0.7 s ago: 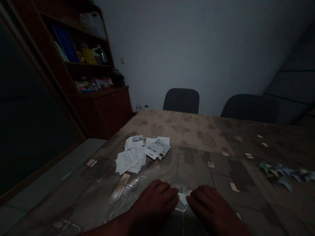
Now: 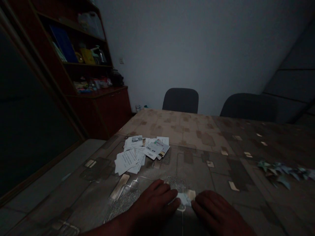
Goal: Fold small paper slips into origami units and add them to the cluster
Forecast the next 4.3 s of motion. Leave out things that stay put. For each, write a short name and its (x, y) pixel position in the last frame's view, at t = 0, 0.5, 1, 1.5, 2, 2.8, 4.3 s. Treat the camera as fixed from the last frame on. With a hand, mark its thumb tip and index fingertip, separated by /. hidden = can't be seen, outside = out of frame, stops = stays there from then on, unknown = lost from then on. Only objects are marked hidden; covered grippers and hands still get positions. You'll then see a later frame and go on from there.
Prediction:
small folded paper slip: (184, 199) (183, 197) (185, 199) (188, 216) (191, 212) (192, 216) (192, 216)
left hand: (175, 206)/(180, 203) (175, 205)/(180, 201) (181, 206)/(178, 207) (189, 228)/(180, 231) (189, 227)/(185, 231) (188, 212)/(187, 211) (189, 210)/(186, 207)
right hand: (200, 220)/(191, 208) (199, 220)/(188, 207) (205, 210)/(194, 201) (193, 205)/(191, 202) (190, 193)/(189, 195) (198, 217)/(190, 211) (196, 205)/(196, 209)

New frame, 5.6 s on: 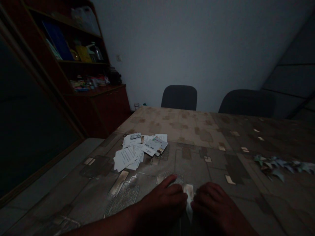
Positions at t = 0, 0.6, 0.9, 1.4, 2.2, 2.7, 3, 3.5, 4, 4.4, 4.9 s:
small folded paper slip: (190, 207) (189, 207) (189, 206) (189, 207) (188, 204) (187, 190) (187, 191) (194, 199) (191, 206) (189, 200) (188, 200)
left hand: (181, 204)/(181, 211) (177, 215)/(185, 210) (178, 216)/(185, 210) unknown
right hand: (194, 205)/(193, 212) (192, 206)/(191, 212) (198, 207)/(194, 212) (188, 203)/(186, 198) (190, 200)/(185, 191) (193, 191)/(195, 197) (192, 194)/(190, 193) (197, 191)/(195, 195) (193, 205)/(192, 206) (192, 203)/(193, 207) (195, 199)/(193, 201)

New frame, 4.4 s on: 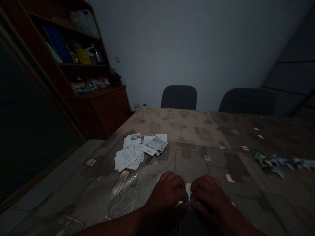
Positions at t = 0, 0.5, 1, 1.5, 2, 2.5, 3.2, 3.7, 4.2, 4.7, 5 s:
small folded paper slip: (190, 199) (189, 198) (189, 198) (189, 197) (189, 198) (186, 195) (194, 193) (193, 199) stops
left hand: (187, 202)/(185, 203) (183, 201)/(184, 200) (184, 205)/(183, 208) (184, 205)/(184, 207) (182, 206)/(185, 206) (178, 198)/(184, 198) (200, 201)/(191, 209) (192, 207)/(186, 211) (192, 200)/(189, 215) (192, 206)/(193, 217) (194, 208)/(194, 221)
right hand: (192, 202)/(194, 206) (196, 198)/(194, 200) (196, 199)/(194, 199) (197, 203)/(192, 195) (198, 201)/(193, 193) (194, 201)/(191, 196) (198, 191)/(199, 193) (197, 197)/(199, 200) (195, 194)/(197, 198) (195, 202)/(195, 203) (194, 200)/(196, 206)

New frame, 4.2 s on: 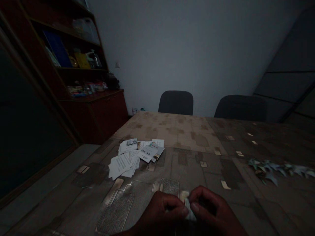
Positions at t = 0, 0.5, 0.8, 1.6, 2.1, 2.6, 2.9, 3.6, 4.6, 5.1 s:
small folded paper slip: (189, 210) (187, 208) (187, 210) (187, 210) (186, 209) (187, 210) (185, 208) (187, 206) (186, 206) (185, 200)
left hand: (188, 210)/(184, 226) (187, 216)/(188, 228) (190, 218)/(189, 233) (183, 216)/(183, 218) (186, 217)/(186, 222) (182, 215)/(183, 218) (180, 213)/(180, 212) (183, 215)/(184, 217) (185, 209)/(182, 208) (181, 198)/(187, 198)
right hand: (191, 203)/(193, 207) (191, 211)/(190, 213) (189, 209)/(192, 216) (190, 207)/(191, 214) (188, 212)/(190, 212) (189, 202)/(191, 211) (190, 207)/(190, 211) (191, 198)/(191, 206) (192, 204)/(189, 210) (190, 196)/(193, 216)

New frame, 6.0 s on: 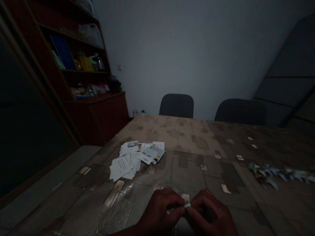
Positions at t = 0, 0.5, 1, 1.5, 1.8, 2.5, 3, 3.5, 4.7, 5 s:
small folded paper slip: (187, 205) (187, 203) (189, 213) (190, 217) (190, 217) (188, 219) (186, 212) (187, 208) (187, 204) (187, 204)
left hand: (184, 210)/(186, 216) (183, 209)/(185, 208) (184, 216)/(186, 216) (189, 221)/(188, 223) (189, 223)/(187, 223) (183, 218)/(186, 220) (179, 211)/(183, 216) (180, 212)/(182, 214) (181, 208)/(183, 211) (181, 208)/(182, 212)
right hand: (189, 206)/(195, 216) (191, 207)/(195, 212) (194, 212)/(188, 208) (194, 217)/(188, 208) (193, 216)/(189, 208) (190, 216)/(188, 214) (187, 219)/(186, 215) (190, 211)/(188, 212) (190, 207)/(188, 207) (189, 206)/(188, 205)

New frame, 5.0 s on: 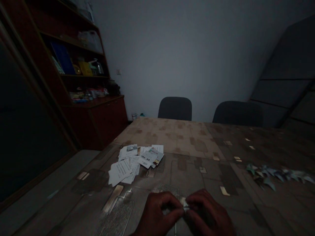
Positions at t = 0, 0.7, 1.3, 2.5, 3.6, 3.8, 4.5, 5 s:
small folded paper slip: (186, 207) (185, 213) (185, 217) (185, 220) (186, 223) (186, 222) (189, 224) (189, 224)
left hand: (180, 211)/(182, 216) (182, 207)/(188, 206) (182, 210)/(185, 210) (178, 211)/(181, 213) (187, 214)/(182, 217) (186, 216)/(183, 216) (186, 219)/(186, 217) (184, 219)/(183, 216)
right hand: (188, 209)/(187, 208) (190, 210)/(188, 215) (189, 210)/(189, 219) (187, 213)/(188, 219) (188, 216)/(188, 222) (188, 215)/(190, 221) (192, 214)/(191, 219) (191, 215)/(192, 220)

